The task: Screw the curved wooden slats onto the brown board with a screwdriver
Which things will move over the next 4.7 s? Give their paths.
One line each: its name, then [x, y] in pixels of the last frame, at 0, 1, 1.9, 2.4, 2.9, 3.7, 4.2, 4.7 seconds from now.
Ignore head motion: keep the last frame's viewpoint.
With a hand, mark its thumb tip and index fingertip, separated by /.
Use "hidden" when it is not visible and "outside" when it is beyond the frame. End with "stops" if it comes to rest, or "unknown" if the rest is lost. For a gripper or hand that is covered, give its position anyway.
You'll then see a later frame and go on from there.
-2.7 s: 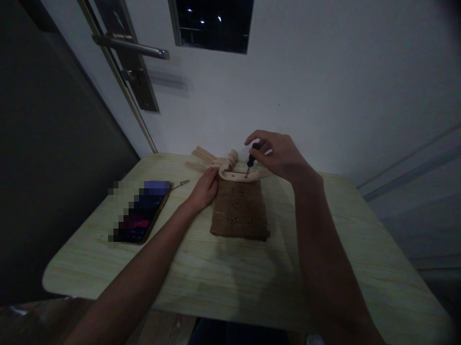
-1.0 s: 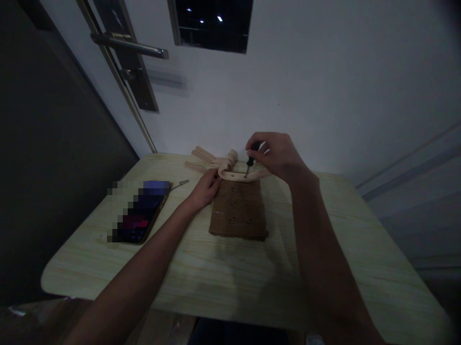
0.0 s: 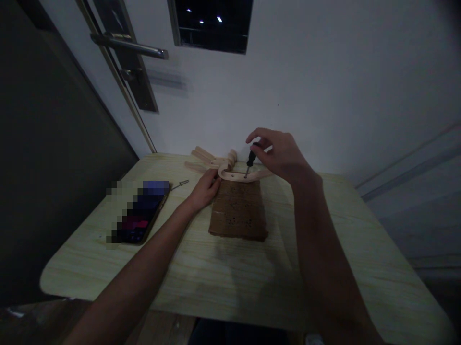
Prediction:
left hand: [221, 178]/[225, 175] [221, 179]/[225, 174] [221, 179]/[224, 172] [217, 176]/[221, 166] [207, 173]/[213, 163] [223, 179]/[222, 164] stops

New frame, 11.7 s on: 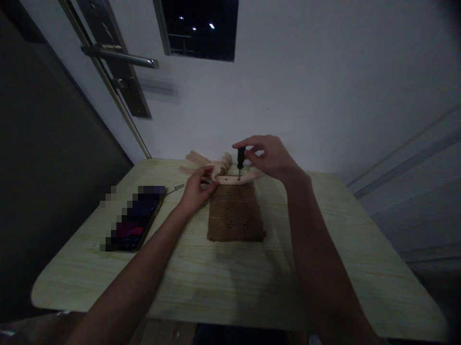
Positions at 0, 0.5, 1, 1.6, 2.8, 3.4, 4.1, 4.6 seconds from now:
right hand: [248, 154]/[233, 148] [236, 157]/[239, 149] [239, 157]/[233, 149] [243, 157]/[232, 145] [240, 153]/[236, 150] [250, 153]/[237, 146] [238, 155]/[245, 154] [244, 154]/[235, 148]

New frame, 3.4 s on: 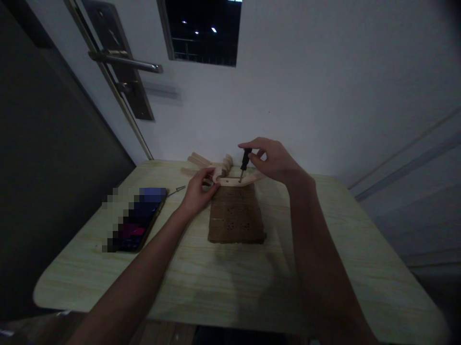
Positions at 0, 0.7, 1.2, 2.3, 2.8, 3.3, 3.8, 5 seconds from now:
right hand: [251, 156]/[239, 148] [239, 158]/[246, 157] [246, 156]/[237, 150] [243, 158]/[237, 155] [244, 157]/[239, 152] [247, 155]/[239, 150] [240, 154]/[245, 153] [246, 156]/[246, 152]

